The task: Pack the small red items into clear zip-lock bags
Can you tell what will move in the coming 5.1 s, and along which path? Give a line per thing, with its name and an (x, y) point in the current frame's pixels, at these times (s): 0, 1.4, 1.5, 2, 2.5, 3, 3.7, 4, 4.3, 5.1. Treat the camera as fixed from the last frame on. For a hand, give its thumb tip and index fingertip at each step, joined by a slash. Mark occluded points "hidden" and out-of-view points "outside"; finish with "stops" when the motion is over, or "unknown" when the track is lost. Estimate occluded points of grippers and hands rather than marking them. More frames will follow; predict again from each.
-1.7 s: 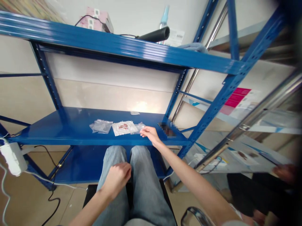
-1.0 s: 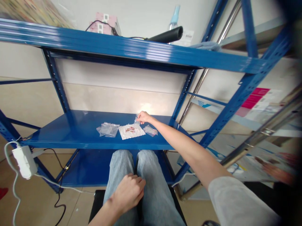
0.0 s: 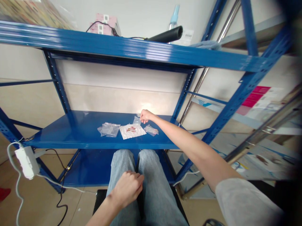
small clear zip-lock bag: (137, 121) (120, 115) (114, 120) hidden hidden hidden hidden hidden hidden hidden
small clear zip-lock bag: hidden hidden hidden hidden (151, 128) (142, 175) (140, 171) (141, 172) (143, 175) (144, 177)
left hand: (141, 182)/(140, 186) (140, 182)/(140, 186) (140, 183)/(139, 186) (135, 172)/(134, 177) (134, 170)/(134, 175) (142, 169)/(140, 173) (140, 168)/(140, 172) (143, 169)/(142, 174) (144, 169)/(144, 174) (145, 173)/(145, 178)
right hand: (138, 122)/(141, 121) (124, 117)/(122, 117) (118, 122)/(116, 121) (141, 126)/(139, 123) (153, 126)/(151, 127) (144, 173)/(142, 176) (146, 170)/(142, 167) (144, 171)/(142, 173) (144, 171)/(141, 170) (144, 173)/(143, 178)

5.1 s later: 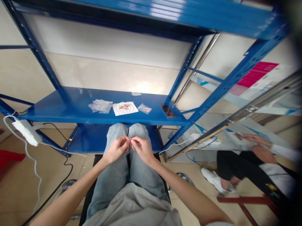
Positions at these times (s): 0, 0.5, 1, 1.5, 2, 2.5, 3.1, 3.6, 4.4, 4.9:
small clear zip-lock bag: (130, 144) (129, 148) (131, 147) (131, 144) (132, 144) (127, 139) (138, 117) (135, 100) (131, 100) (106, 97)
left hand: (131, 141)/(131, 145) (131, 142)/(130, 143) (132, 144)/(132, 145) (128, 146)/(126, 149) (127, 147)/(127, 148) (123, 135)/(123, 139) (123, 133)/(123, 139) (128, 139)/(127, 143) stops
right hand: (131, 141)/(130, 145) (129, 146)/(129, 150) (132, 142)/(132, 145) (134, 147)/(136, 148) (137, 144)/(136, 134) (134, 141)/(131, 137) (142, 120)/(142, 120) (136, 101)/(138, 100) (131, 100)/(133, 100) (110, 96)/(108, 96)

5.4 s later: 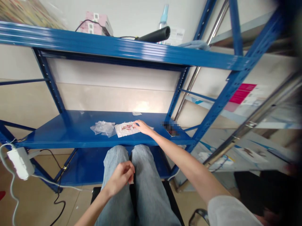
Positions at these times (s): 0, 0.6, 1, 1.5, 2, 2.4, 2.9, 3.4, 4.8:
small clear zip-lock bag: (147, 128) (148, 128) (139, 140) (132, 159) (133, 165) (135, 167) (136, 167) (137, 171) (137, 168)
left hand: (135, 168)/(134, 174) (132, 167)/(135, 170) (130, 154)/(134, 157) (131, 158)/(131, 163) (136, 162)/(133, 169) (138, 166)/(139, 170) (138, 166)/(137, 171) (139, 171)/(138, 175) (133, 171)/(132, 174)
right hand: (133, 124)/(132, 124) (151, 126)/(149, 127) (144, 139)/(141, 139) (137, 165)/(134, 156) (139, 165)/(138, 154) (138, 166)/(135, 163) (138, 165)/(135, 166) (136, 167)/(136, 169) (144, 171)/(139, 163)

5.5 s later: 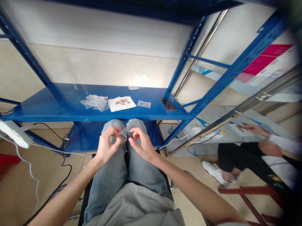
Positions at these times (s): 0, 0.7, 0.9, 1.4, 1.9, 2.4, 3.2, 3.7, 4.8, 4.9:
small clear zip-lock bag: (123, 136) (126, 134) (128, 130) (126, 130) (126, 130) (128, 93) (116, 95) (115, 95) hidden hidden
left hand: (120, 136)/(119, 139) (126, 136)/(125, 142) (125, 134)/(124, 140) (121, 131)/(120, 141) (120, 129)/(121, 139) (120, 128)/(123, 139) stops
right hand: (131, 139)/(130, 133) (134, 134)/(133, 135) (135, 132)/(135, 132) (135, 134)/(134, 132) (134, 133)/(132, 131) (132, 95)/(132, 96) (119, 89)/(117, 90) (119, 91)/(116, 90) (106, 99)/(104, 97) (122, 98)/(119, 96)

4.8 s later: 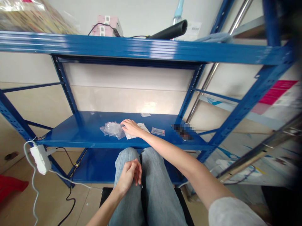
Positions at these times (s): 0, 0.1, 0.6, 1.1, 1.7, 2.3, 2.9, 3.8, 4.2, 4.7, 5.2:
small clear zip-lock bag: (158, 132) (158, 132) (162, 134) (147, 171) (145, 171) (146, 170) (146, 173) (146, 172) (147, 173) (146, 173) (149, 176)
left hand: (139, 158)/(141, 171) (139, 159)/(141, 171) (139, 161)/(141, 172) (145, 167)/(145, 174) (147, 168)/(146, 174) (149, 171)/(147, 175) (148, 170)/(147, 174) (148, 170)/(148, 174) (149, 176)/(147, 181) (141, 174)/(141, 177) (143, 176)/(143, 182)
right hand: (123, 127)/(120, 125) (136, 126)/(134, 124) (162, 135)/(161, 137) (150, 168)/(145, 170) (150, 168)/(147, 170) (148, 169)/(147, 172) (148, 170)/(149, 172) (148, 170)/(149, 172) (147, 172)/(148, 177) (151, 174)/(154, 178) (156, 178)/(149, 168)

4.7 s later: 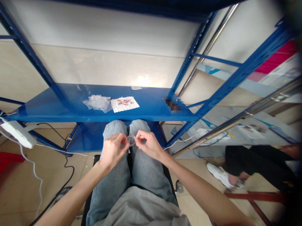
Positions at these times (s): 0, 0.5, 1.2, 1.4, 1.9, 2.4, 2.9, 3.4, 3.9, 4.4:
small clear zip-lock bag: (131, 140) (133, 143) (126, 133) (133, 126) (133, 93) (124, 93) (125, 93) (111, 78) hidden hidden
left hand: (126, 141)/(126, 144) (127, 143)/(127, 148) (119, 129)/(122, 134) (118, 128)/(121, 135) (122, 129)/(123, 134) (125, 130)/(125, 135) (126, 131)/(126, 136) (127, 131)/(126, 136) (126, 131)/(126, 136) (124, 142)/(117, 145)
right hand: (135, 141)/(138, 144) (140, 144)/(134, 136) (136, 137)/(133, 137) (139, 132)/(137, 131) (139, 95)/(138, 96) (129, 93)/(127, 92) (127, 92)/(126, 90) (113, 78)/(111, 79) (101, 103)/(100, 102) (149, 148)/(147, 147)

